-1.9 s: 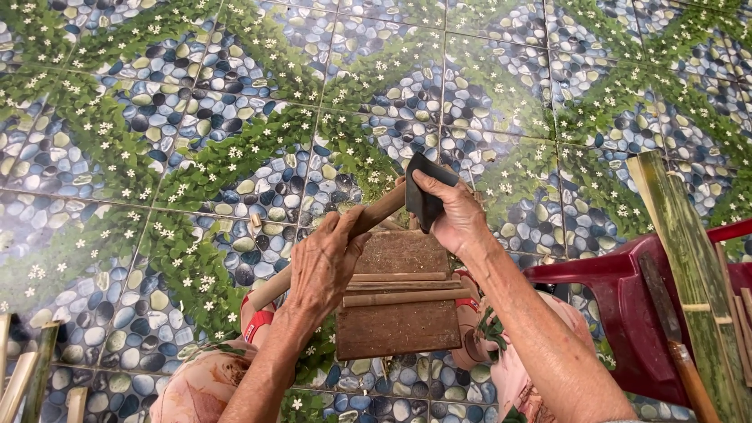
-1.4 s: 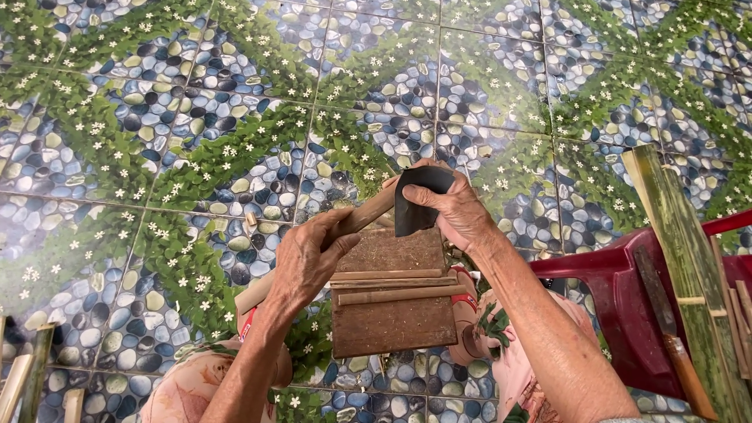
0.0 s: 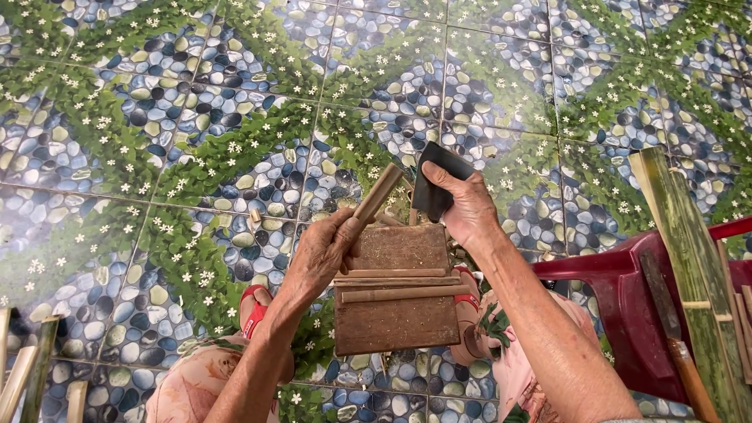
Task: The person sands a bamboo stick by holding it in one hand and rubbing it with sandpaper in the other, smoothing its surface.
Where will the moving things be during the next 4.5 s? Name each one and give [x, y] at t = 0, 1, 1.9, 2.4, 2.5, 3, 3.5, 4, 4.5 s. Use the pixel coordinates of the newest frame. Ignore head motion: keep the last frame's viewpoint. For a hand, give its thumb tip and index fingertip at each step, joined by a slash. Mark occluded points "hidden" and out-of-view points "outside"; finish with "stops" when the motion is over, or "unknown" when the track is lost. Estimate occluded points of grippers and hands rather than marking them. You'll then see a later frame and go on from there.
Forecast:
brown bamboo stick: [343, 239] [344, 240] [346, 242] [345, 242] [346, 241] [343, 182] [289, 196] [334, 199] [365, 218]
dark folded sandpaper: [437, 180] [426, 187] [429, 189] [410, 200] [410, 199] [435, 183] [394, 214] [403, 197] [400, 203]
left hand: [356, 220]/[366, 222] [369, 229]/[366, 233] [372, 229]/[369, 242] [366, 225]/[359, 236] [368, 225]/[362, 233] [373, 218]/[369, 204] [323, 192]/[329, 196] [338, 207]/[341, 194] [359, 225]/[366, 207]
right hand: [426, 167]/[433, 159] [410, 174]/[419, 165] [412, 173]/[421, 167] [392, 189]/[401, 178] [390, 191]/[399, 178] [432, 165]/[444, 159] [384, 202]/[385, 196] [385, 186]/[395, 176] [379, 194]/[392, 187]

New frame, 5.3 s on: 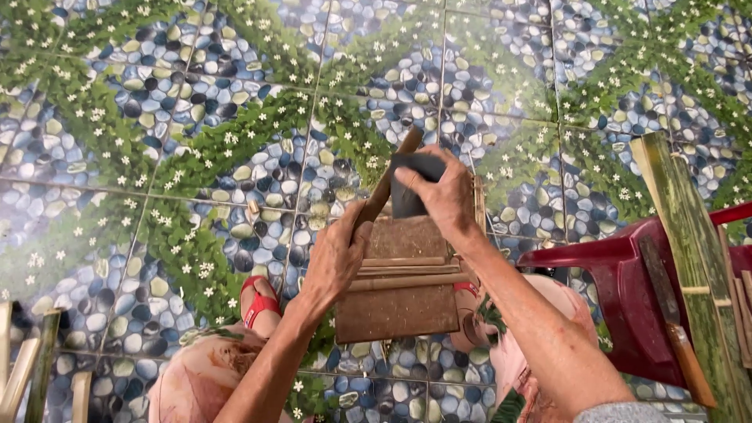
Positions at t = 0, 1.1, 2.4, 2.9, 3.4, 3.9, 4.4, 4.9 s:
brown bamboo stick: [368, 214] [310, 185] [304, 234] [307, 227] [313, 194] [298, 193] [333, 223] [345, 241]
dark folded sandpaper: [412, 182] [352, 267] [355, 291] [359, 283] [358, 264] [358, 255] [421, 176] [427, 186]
left hand: [369, 222]/[374, 205] [317, 194]/[321, 185] [240, 179]/[283, 186] [249, 178]/[285, 164] [319, 201]/[312, 188] [317, 194]/[309, 190] [347, 209]/[357, 213] [373, 222]/[368, 237]
right hand: [390, 173]/[405, 164] [341, 267]/[338, 266] [347, 296]/[349, 291] [348, 287]/[352, 283] [345, 266]/[364, 263] [350, 257]/[346, 252] [409, 163]/[419, 158] [406, 177]/[418, 165]

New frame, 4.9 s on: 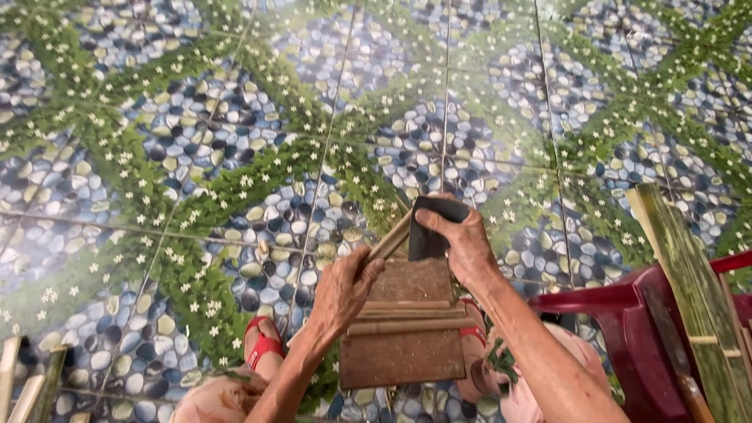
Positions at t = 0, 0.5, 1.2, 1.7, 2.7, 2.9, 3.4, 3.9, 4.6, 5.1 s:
brown bamboo stick: [354, 275] [380, 283] [388, 293] [357, 270] [369, 289] [364, 286] [347, 280] [348, 282] [343, 254] [312, 247]
dark folded sandpaper: [432, 224] [434, 221] [434, 221] [449, 213] [423, 223] [419, 223] [427, 225] [418, 225] [426, 220] [347, 331]
left hand: [382, 257]/[376, 271] [399, 264]/[398, 274] [408, 274]/[409, 279] [377, 245]/[376, 242] [401, 265]/[395, 258] [393, 264]/[388, 262] [381, 263]/[374, 263] [382, 267]/[373, 270] [358, 234]/[360, 242] [300, 222]/[306, 212]
right hand: [413, 216]/[424, 205] [420, 203]/[428, 202] [425, 199]/[433, 198] [442, 195]/[449, 192] [414, 203]/[422, 202] [409, 203]/[413, 200] [412, 208]/[414, 201] [416, 210]/[420, 204] [420, 200]/[422, 199] [329, 331]/[330, 318]

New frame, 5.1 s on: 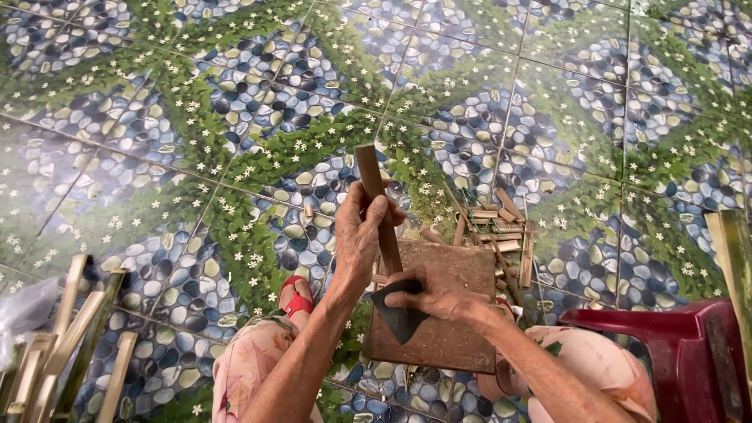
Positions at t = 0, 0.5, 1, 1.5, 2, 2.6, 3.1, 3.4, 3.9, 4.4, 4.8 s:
brown bamboo stick: [382, 221] [385, 245] [390, 244] [391, 245] [391, 240] [406, 227] [388, 203] [396, 207] [373, 230] [407, 220] [385, 213]
dark folded sandpaper: [399, 309] [394, 328] [396, 322] [396, 321] [403, 310] [423, 279] [425, 263] [427, 255] [429, 255] [429, 273] [398, 306]
left hand: [378, 194]/[385, 186] [361, 184]/[387, 186] [372, 186]/[392, 180] [372, 186]/[392, 183] [365, 185]/[388, 190] [358, 184]/[386, 189] [369, 191]/[370, 183] [390, 220]/[418, 188] [383, 236]/[400, 235] [410, 222]/[416, 221] [378, 193]/[405, 194]
right hand: [383, 305]/[384, 293] [378, 322]/[382, 323] [383, 316]/[381, 313] [383, 314]/[377, 308] [391, 304]/[392, 304] [423, 277]/[429, 279] [421, 255]/[422, 260] [427, 249]/[425, 252] [429, 251]/[429, 251] [421, 262]/[418, 262] [390, 301]/[386, 294]

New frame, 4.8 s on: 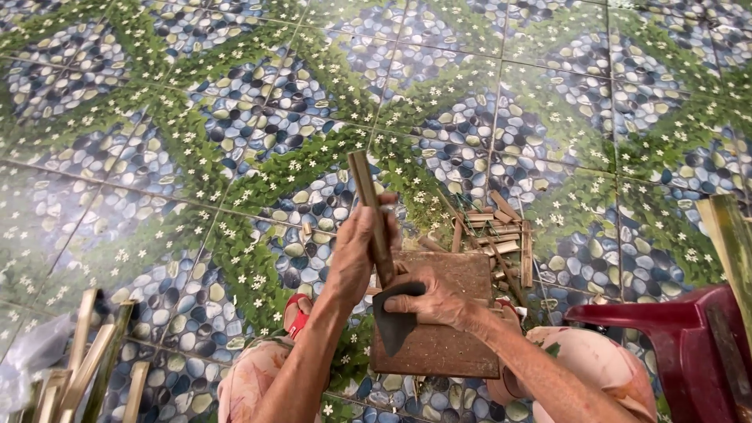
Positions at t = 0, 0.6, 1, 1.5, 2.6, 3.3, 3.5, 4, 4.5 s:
brown bamboo stick: [375, 223] [366, 250] [365, 251] [393, 279] [446, 308] [448, 311] [443, 310] [439, 299] [466, 266]
dark folded sandpaper: [396, 315] [393, 328] [393, 330] [466, 232] [483, 228] [486, 225] [492, 223] [475, 234] [495, 245]
left hand: [363, 205]/[391, 203] [336, 201]/[351, 195] [334, 202]/[354, 197] [409, 235]/[414, 228] [469, 271]/[470, 255] [470, 272]/[470, 249] [462, 268]/[464, 243] [462, 270]/[463, 234] [474, 274]/[473, 244]
right hand: [388, 310]/[383, 303] [383, 324]/[379, 322] [381, 325]/[380, 326] [454, 221]/[456, 214] [470, 208]/[477, 205] [487, 204]/[494, 201] [491, 202]/[500, 199] [466, 231]/[467, 210] [484, 234]/[481, 224]

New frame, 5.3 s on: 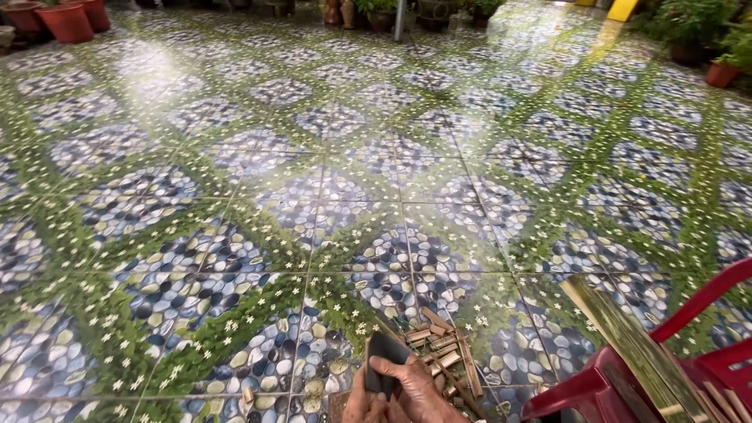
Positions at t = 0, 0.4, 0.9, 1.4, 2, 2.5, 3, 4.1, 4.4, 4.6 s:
brown bamboo stick: [369, 397] [356, 407] [363, 407] [368, 411] [368, 417] [365, 420] outside outside outside outside
dark folded sandpaper: [384, 362] [374, 368] [380, 363] [382, 359] [378, 355] [379, 347] [382, 340] [371, 347] [376, 346] [380, 343]
left hand: [377, 401]/[371, 361] [366, 410]/[352, 370] [369, 411]/[363, 371] [376, 403]/[373, 381] [374, 408]/[362, 376] [372, 402]/[364, 378] [377, 400]/[378, 384] [363, 387]/[364, 366] [372, 392]/[371, 377] [374, 393]/[373, 375]
right hand: [376, 364]/[374, 346] [363, 369]/[365, 351] [368, 362]/[369, 343] [371, 359]/[368, 343] [368, 355]/[368, 339] [369, 348]/[371, 335] [370, 335]/[368, 333] [355, 338]/[360, 334] [363, 333]/[364, 340] [367, 329]/[369, 339]

